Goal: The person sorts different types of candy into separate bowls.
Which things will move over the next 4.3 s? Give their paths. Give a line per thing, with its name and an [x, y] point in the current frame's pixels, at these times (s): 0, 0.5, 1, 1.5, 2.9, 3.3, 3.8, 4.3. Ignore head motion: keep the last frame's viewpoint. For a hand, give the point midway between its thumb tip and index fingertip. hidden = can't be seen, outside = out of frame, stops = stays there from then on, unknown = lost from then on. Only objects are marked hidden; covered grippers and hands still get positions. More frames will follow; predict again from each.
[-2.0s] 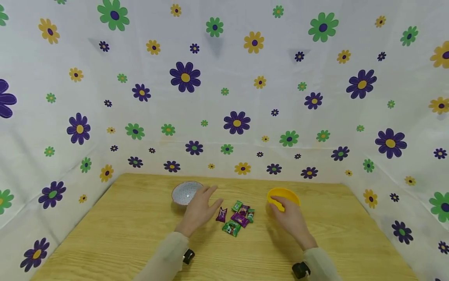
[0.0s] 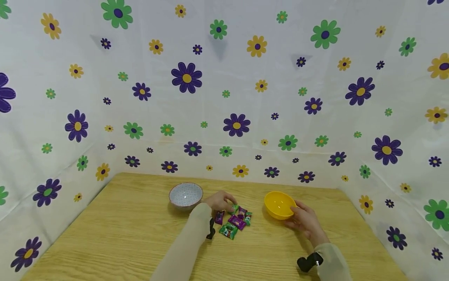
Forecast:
green wrapped candy: [234, 208] [233, 208] [232, 208] [237, 200] [268, 200] [276, 211] stops
left hand: [229, 203] [226, 204] [226, 205] [230, 197] [261, 196] [261, 199] [250, 196] [243, 204]

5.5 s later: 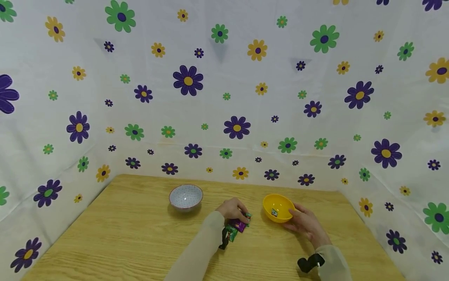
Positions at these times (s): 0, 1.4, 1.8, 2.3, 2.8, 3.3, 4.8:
green wrapped candy: [248, 218] [259, 203] [265, 200] [270, 207] [273, 213] stops
left hand: [241, 214] [251, 197] [257, 195] [261, 202] [257, 203] [250, 200] [221, 223]

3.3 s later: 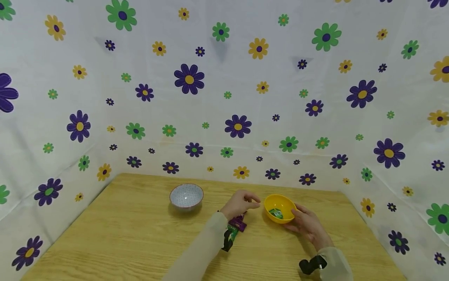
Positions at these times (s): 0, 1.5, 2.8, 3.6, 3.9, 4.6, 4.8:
green wrapped candy: hidden [229, 233] [229, 232] [230, 231] [230, 230] [243, 215] [250, 212]
left hand: [251, 199] [222, 223] [220, 229] [220, 226] [220, 225] [235, 211] [241, 207]

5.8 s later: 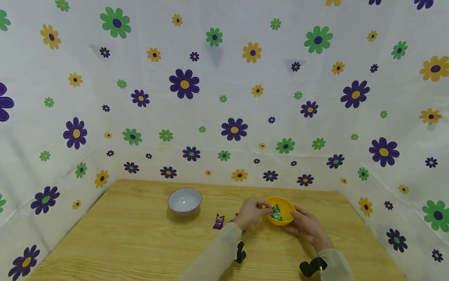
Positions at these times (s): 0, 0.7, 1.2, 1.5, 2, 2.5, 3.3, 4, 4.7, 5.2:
green wrapped candy: [275, 209] [283, 217] stops
green wrapped candy: [231, 231] [231, 231] [231, 231] [231, 231] [231, 231] [231, 232] [231, 231] [230, 229] [228, 223] [237, 214]
left hand: [262, 205] [259, 205] [246, 205] [237, 207] [228, 212] [223, 218] [222, 223] [220, 221] [219, 214] [226, 207]

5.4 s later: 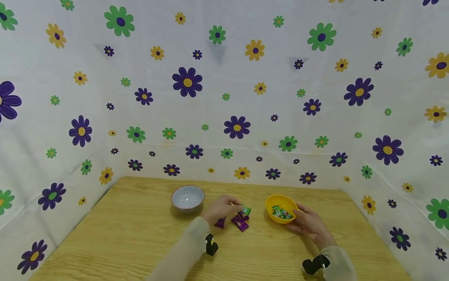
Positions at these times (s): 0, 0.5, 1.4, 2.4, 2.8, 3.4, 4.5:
green wrapped candy: [246, 211] [265, 205] [277, 211] stops
left hand: [234, 204] [253, 199] [258, 203] [238, 201] [227, 200] [201, 189] [171, 190]
right hand: [283, 203] [283, 203] [283, 203] [284, 204] [284, 203] [288, 200] [266, 193]

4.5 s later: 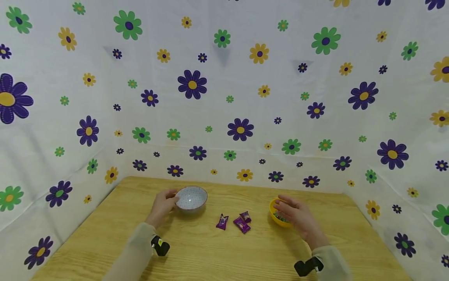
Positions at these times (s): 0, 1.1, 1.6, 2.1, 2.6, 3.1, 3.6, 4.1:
purple wrapped candy: [222, 222] [222, 222] [222, 222] [223, 223] [223, 223] [221, 220] [214, 212] [207, 204]
right hand: [269, 196] [222, 205] [214, 211] [215, 214] [216, 213] [215, 210] [210, 203] [205, 196]

